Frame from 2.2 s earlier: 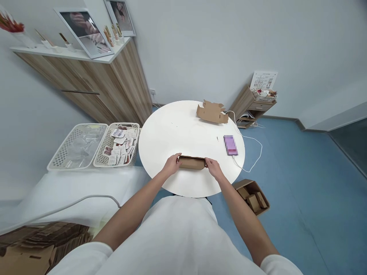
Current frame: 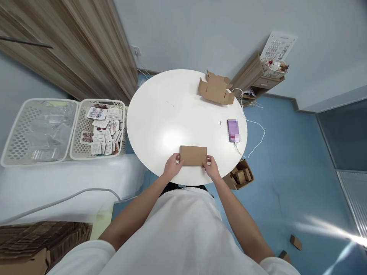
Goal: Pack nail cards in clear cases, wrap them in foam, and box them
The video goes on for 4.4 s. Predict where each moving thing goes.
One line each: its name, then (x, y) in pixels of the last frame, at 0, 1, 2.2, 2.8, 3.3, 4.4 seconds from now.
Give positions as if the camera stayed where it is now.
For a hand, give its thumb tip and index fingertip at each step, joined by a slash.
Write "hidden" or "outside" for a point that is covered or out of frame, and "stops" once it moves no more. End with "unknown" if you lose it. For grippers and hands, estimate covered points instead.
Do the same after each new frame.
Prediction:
small folded brown cardboard box: (193, 156) (198, 156) (298, 187) hidden hidden hidden
left hand: (183, 161)/(181, 156) (189, 161)/(185, 153) (288, 187)/(292, 178) (242, 170)/(241, 163) (168, 170)/(164, 164) (92, 152)/(88, 145)
right hand: (204, 162)/(206, 156) (209, 163)/(210, 157) (293, 200)/(301, 202) (251, 179)/(249, 173) (187, 172)/(180, 168) (105, 148)/(100, 145)

